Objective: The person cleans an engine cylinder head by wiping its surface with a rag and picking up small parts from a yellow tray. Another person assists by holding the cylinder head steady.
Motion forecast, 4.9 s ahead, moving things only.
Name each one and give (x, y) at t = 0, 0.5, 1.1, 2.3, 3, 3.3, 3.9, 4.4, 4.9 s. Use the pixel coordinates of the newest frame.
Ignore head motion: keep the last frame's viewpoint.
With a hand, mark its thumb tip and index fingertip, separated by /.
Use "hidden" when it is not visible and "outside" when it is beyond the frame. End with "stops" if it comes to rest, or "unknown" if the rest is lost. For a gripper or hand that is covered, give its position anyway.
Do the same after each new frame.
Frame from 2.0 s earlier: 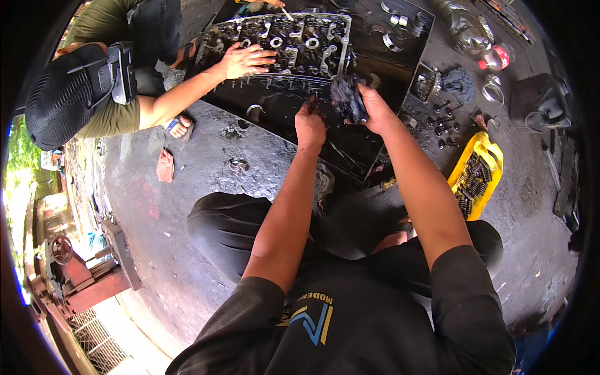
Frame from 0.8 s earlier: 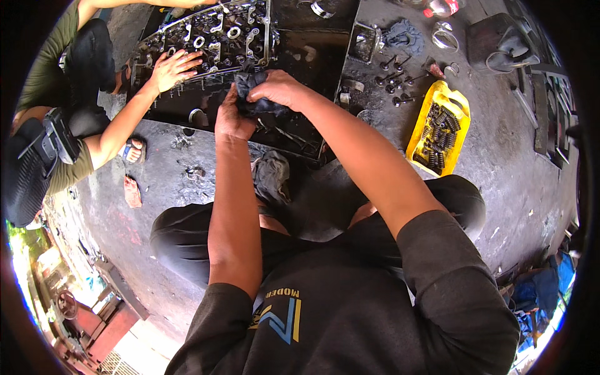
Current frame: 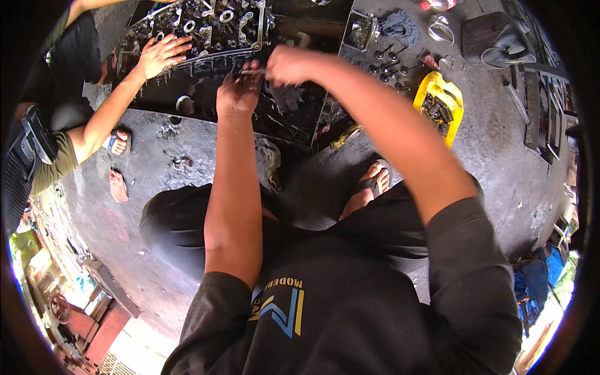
dark oily rag: (286, 97) (286, 97) (272, 93) (259, 81) (263, 72) (242, 76) (285, 96) stops
metal engine valve: (251, 72) (387, 89) stops
metal engine valve: hidden hidden (238, 107) (241, 79) (234, 61) (242, 59) (257, 55) (416, 102) (408, 82)
left hand: (227, 73)/(244, 66) (231, 109)/(232, 109) (258, 113)/(260, 110) (243, 84)/(247, 75) (232, 58)/(243, 52) (230, 60)/(239, 58) (233, 51)/(246, 47) (244, 83)/(244, 87) (234, 95)/(230, 98)
right hand: (272, 80)/(276, 79) (397, 81)/(394, 76) (292, 103)/(272, 85) (260, 76)/(261, 70) (255, 52)/(251, 56) (244, 81)/(249, 77) (275, 62)/(278, 54) (435, 95)/(440, 95) (426, 74)/(428, 67)

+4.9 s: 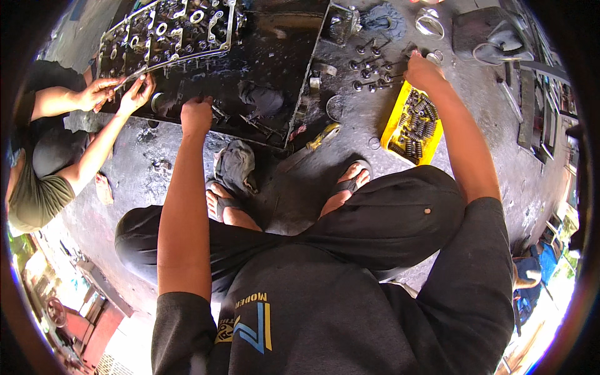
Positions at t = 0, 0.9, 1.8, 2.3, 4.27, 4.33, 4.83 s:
dark oily rag: (262, 97) (262, 97) (274, 76) (263, 74) (255, 105) (261, 110) (261, 110)
metal engine valve: hidden (207, 102) (224, 92) hidden (224, 83) (227, 82) (367, 94)
left hand: (209, 97)/(206, 100) (224, 111)/(223, 107) (231, 101)/(231, 94) (247, 84)/(248, 80) (202, 79)/(209, 74) (206, 73)/(216, 67) (224, 92)/(221, 95)
right hand: (411, 70)/(414, 62) (286, 97)/(259, 87) (281, 86)/(274, 69) (249, 61)/(255, 62) (253, 105)/(251, 91) (242, 96)/(245, 89) (382, 92)/(389, 89)

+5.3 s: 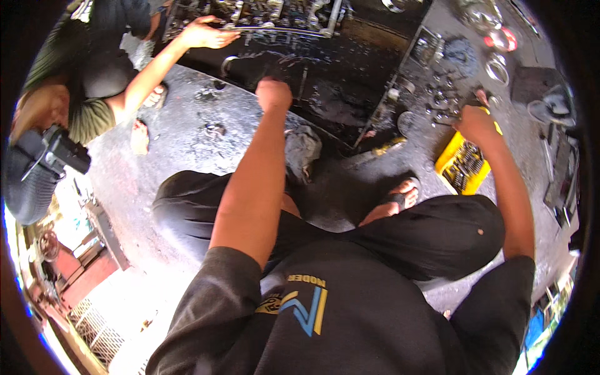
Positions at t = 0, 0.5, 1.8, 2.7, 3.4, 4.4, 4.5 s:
dark oily rag: (337, 106) (337, 106) (336, 56) (339, 60) (321, 52) (340, 99) (340, 99)
metal engine valve: hidden (280, 68) hidden (321, 61) hidden (471, 53) (480, 57)
left hand: (282, 83)/(279, 86) (293, 75)/(288, 77) (321, 67)/(316, 69) (321, 60)/(319, 59) (308, 48)/(326, 46) (318, 60)/(322, 73) (317, 62)/(319, 73)
right hand: (457, 122)/(465, 119) (342, 115)/(329, 90) (332, 55)/(345, 53) (348, 35)/(341, 41) (316, 62)/(325, 58) (481, 58)/(479, 54) (488, 62)/(488, 60)

